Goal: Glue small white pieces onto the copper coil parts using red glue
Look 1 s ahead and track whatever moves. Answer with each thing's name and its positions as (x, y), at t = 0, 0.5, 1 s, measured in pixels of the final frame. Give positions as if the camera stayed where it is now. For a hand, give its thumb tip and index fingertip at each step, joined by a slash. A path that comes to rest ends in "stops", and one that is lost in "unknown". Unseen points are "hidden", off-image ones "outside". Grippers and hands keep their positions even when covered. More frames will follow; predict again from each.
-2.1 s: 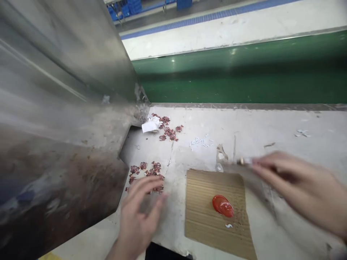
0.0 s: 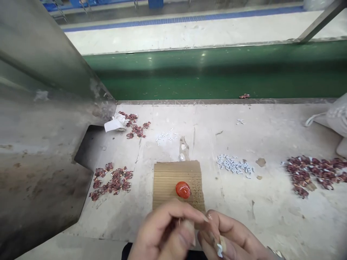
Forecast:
left hand: (182, 220)/(190, 217) outside/(196, 257) (137, 204)/(144, 190)

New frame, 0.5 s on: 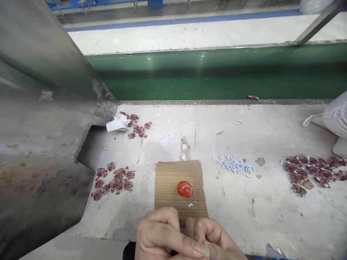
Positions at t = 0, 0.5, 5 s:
left hand: outside/(202, 253) (140, 203)/(147, 189) unknown

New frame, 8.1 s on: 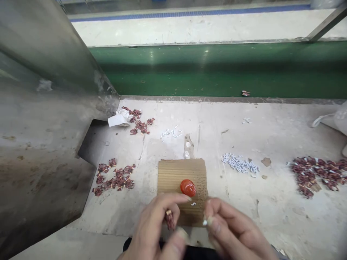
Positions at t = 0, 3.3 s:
copper coil part: (170, 219) (182, 215)
left hand: (183, 228)/(187, 201) (176, 242)/(168, 220)

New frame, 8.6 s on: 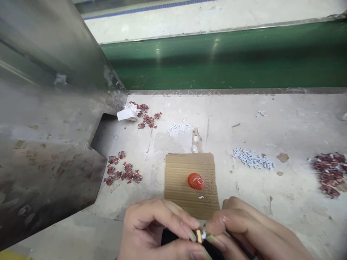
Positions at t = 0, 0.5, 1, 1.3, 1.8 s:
copper coil part: (198, 236) (199, 194) (199, 170) (224, 83) (238, 77)
left hand: (207, 256)/(195, 240) (201, 250)/(181, 251) (155, 187)/(154, 179) (125, 170)/(127, 162) (139, 159)/(139, 157)

